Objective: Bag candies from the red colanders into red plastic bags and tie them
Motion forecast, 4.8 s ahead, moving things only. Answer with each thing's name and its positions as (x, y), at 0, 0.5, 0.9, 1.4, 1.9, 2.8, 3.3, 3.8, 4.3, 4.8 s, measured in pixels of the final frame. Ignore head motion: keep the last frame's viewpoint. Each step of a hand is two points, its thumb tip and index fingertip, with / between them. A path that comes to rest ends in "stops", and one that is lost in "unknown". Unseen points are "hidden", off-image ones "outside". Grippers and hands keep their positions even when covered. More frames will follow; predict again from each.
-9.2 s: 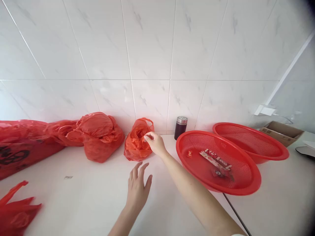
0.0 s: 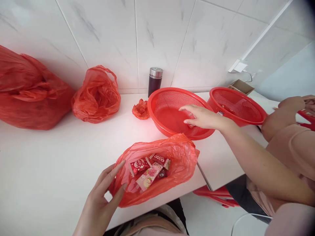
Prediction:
red plastic bag: (154, 170) (151, 169) (148, 170) (153, 167) (154, 168) (152, 165) (147, 166) (146, 167) (145, 171) (100, 193)
bunch of long pink and red snack packets: (148, 171) (148, 171) (148, 171) (150, 157) (146, 168) (138, 166) (138, 166) (138, 164) (140, 168) hidden
small red and white candy: (191, 125) (181, 117) (151, 167) hidden hidden hidden hidden hidden hidden hidden
left hand: (124, 183)/(123, 162) (119, 179)/(107, 158) (118, 179)/(109, 160) (124, 182)/(119, 164) (120, 177)/(114, 161) (116, 163)/(116, 164) (102, 167)/(108, 165) (104, 185)/(99, 173) (82, 187)/(83, 190) unknown
right hand: (185, 122)/(179, 112) (183, 120)/(182, 117) (166, 161)/(161, 164) (165, 153)/(166, 155) (165, 168)/(161, 164) (173, 159)/(166, 154) (155, 161)/(149, 158) (195, 154)/(193, 152) (207, 151)/(206, 150) (204, 102)/(204, 90)

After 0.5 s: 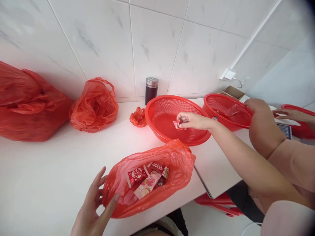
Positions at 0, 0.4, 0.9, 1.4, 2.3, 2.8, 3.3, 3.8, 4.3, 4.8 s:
red plastic bag: (149, 178) (146, 180) (152, 176) (152, 177) (150, 173) (145, 175) (143, 177) (142, 181) (96, 206) (72, 197)
bunch of long pink and red snack packets: (146, 179) (146, 179) (148, 165) (143, 177) (135, 175) (135, 175) (135, 173) (137, 177) hidden hidden
small red and white candy: (177, 124) (149, 176) hidden hidden hidden hidden hidden hidden hidden hidden
left hand: (116, 190)/(104, 169) (116, 191)/(106, 170) (122, 193)/(117, 174) (118, 188)/(111, 171) (113, 174)/(113, 175) (99, 179)/(105, 176) (100, 198)/(96, 184) (77, 201)/(79, 205) unknown
right hand: (179, 126)/(178, 123) (163, 169)/(159, 173) (163, 161)/(164, 163) (163, 176)/(159, 172) (171, 166)/(164, 161) (153, 169)/(147, 167) (191, 161)/(189, 159) (203, 157)/(202, 156) (191, 114)/(192, 103) (170, 101)/(167, 93)

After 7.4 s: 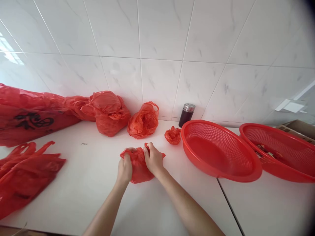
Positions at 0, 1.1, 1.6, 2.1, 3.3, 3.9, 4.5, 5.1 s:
red plastic bag: (140, 165) (145, 169) (144, 168) (143, 168) (146, 168) (146, 169) (133, 164) (51, 187)
left hand: (126, 150)/(135, 151) (134, 154)/(136, 163) (112, 171)/(121, 172) (135, 178)/(136, 163) (117, 170)/(116, 172) (111, 174)/(112, 167) (132, 154)/(131, 156) (53, 166)/(46, 172)
right hand: (146, 148)/(145, 150) (157, 146)/(159, 153) (168, 141)/(164, 145) (144, 170)/(146, 153) (165, 143)/(166, 153) (166, 144)/(163, 152) (150, 158)/(150, 151) (149, 158)/(148, 160)

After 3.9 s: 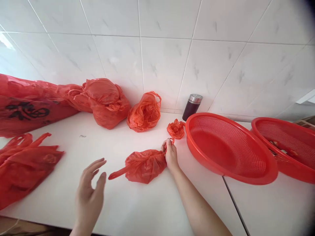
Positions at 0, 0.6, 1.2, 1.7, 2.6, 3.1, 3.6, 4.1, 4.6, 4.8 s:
red plastic bag: (145, 166) (131, 161) (44, 182) (64, 170) stops
red plastic bag: (176, 129) (176, 129) (176, 129) (176, 129) (176, 129) (176, 129) (160, 145) (142, 164) (156, 165) (158, 169)
red plastic colander with sticker: (288, 148) (288, 148) (288, 148) (288, 148) outside outside (216, 171) (214, 146) stops
orange biscuit packet and dark red packet: hidden hidden hidden hidden hidden hidden (236, 182) (217, 160) stops
bunch of small red and orange candies: hidden hidden hidden hidden hidden hidden (226, 157) (218, 145) stops
small red candy with white label: hidden hidden hidden hidden hidden hidden (229, 165) (218, 150) stops
left hand: (106, 171)/(108, 163) (131, 149)/(130, 151) (44, 160)/(37, 166) (84, 181)/(78, 180) (179, 158)/(175, 152) (222, 154)/(218, 146) unknown
right hand: (169, 139)/(165, 147) (150, 153)/(150, 146) (150, 153)/(149, 154) (150, 153)/(147, 154) unknown

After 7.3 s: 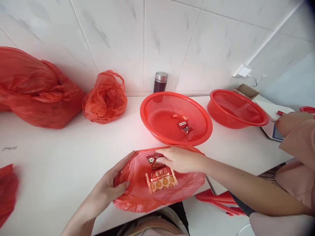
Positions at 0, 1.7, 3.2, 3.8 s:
red plastic bag: (157, 180) (158, 178) (155, 177) (156, 174)
bunch of small red and orange candies: (183, 121) (177, 120) (167, 181) (167, 181)
small red candy with white label: (182, 124) (182, 124) (171, 122) (158, 156)
left hand: (133, 178)/(135, 153) (116, 190)/(112, 192) (109, 188)/(114, 182) (115, 183)/(116, 180)
right hand: (159, 161)/(157, 163) (174, 123)/(172, 118) (173, 129)/(170, 118) (162, 155)/(163, 159)

